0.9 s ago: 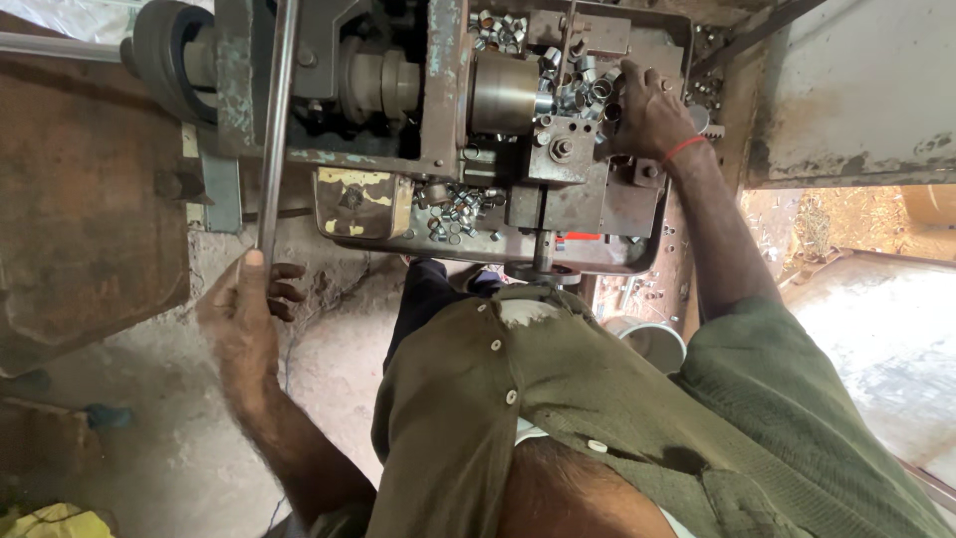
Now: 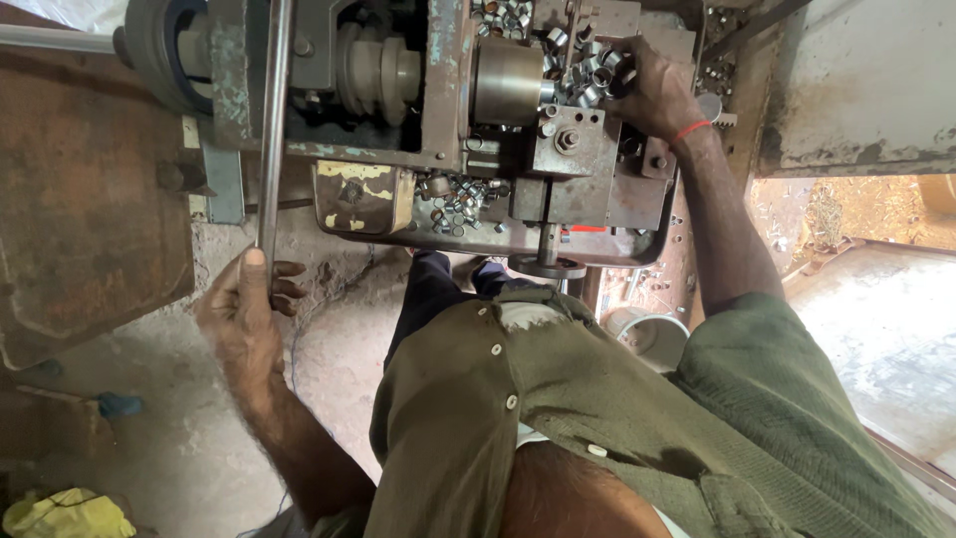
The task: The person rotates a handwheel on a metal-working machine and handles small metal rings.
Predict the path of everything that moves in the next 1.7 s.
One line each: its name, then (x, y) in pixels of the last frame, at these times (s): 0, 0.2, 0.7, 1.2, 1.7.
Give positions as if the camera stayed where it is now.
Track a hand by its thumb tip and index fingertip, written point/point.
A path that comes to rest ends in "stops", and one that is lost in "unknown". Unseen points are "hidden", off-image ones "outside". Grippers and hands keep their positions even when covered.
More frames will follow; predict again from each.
small metal ring: hidden hidden (618, 76) (605, 84) (591, 92)
right hand: (603, 103)/(618, 51) (607, 100)/(621, 52) (595, 90)/(615, 54) (595, 103)/(600, 82) (607, 89)/(610, 75)

